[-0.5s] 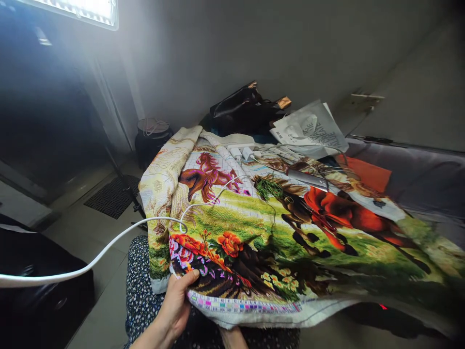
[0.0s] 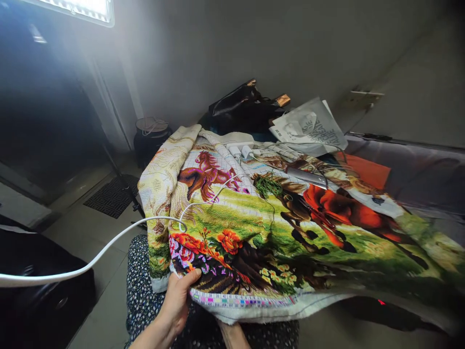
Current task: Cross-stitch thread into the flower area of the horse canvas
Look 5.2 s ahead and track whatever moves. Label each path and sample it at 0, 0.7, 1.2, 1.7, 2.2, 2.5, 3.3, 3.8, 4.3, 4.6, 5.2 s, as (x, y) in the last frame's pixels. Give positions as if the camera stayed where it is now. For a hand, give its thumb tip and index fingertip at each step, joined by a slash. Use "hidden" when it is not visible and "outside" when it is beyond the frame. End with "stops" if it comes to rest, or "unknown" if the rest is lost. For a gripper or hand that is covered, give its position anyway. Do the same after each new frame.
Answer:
needle with dark thread: hidden (213, 270) (272, 282) (332, 305) (209, 275) (208, 274) (207, 272) (205, 274) (204, 275) (204, 274) (211, 254)
left hand: (200, 268)/(196, 252) (207, 263)/(205, 261) (206, 258)/(204, 253) (205, 265)/(203, 255) (208, 260)/(205, 260) (208, 260)/(205, 258) (206, 263)/(202, 261) (205, 264)/(200, 264) (204, 265)/(200, 268) (205, 264)/(201, 267) (207, 261)/(208, 257)

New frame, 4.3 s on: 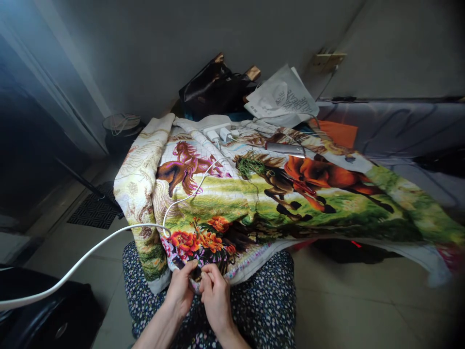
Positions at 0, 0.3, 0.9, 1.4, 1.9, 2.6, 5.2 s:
horse-pattern cross-stitch canvas: (258, 200) (258, 199) (258, 200) (267, 188) (263, 156) (243, 156) (244, 160)
needle with dark thread: (200, 269) (199, 269) (202, 248) hidden hidden hidden (286, 145)
left hand: (198, 260)/(194, 264) (199, 258)/(195, 263) (199, 256)/(201, 251) (205, 208)/(204, 205) (195, 152)/(185, 144) (183, 174)/(181, 172) (190, 187)/(186, 185)
right hand: (205, 271)/(200, 276) (203, 268)/(200, 274) (204, 246)/(203, 255) (233, 250)/(228, 232) (213, 179)/(209, 172) (169, 165)/(173, 173) (275, 147)/(279, 160)

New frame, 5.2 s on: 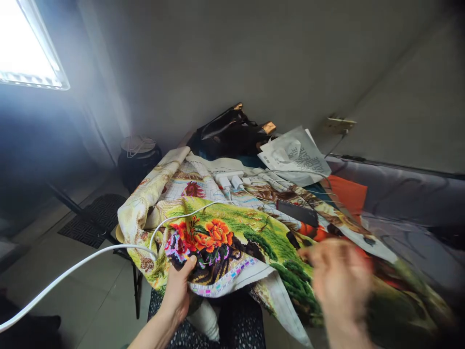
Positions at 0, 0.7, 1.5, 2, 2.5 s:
needle with dark thread: (309, 246) (203, 272) stops
left hand: (197, 255)/(191, 244) (199, 260)/(195, 258) stops
right hand: (296, 246)/(299, 258) (207, 272)/(201, 278) (200, 274)/(200, 280) stops

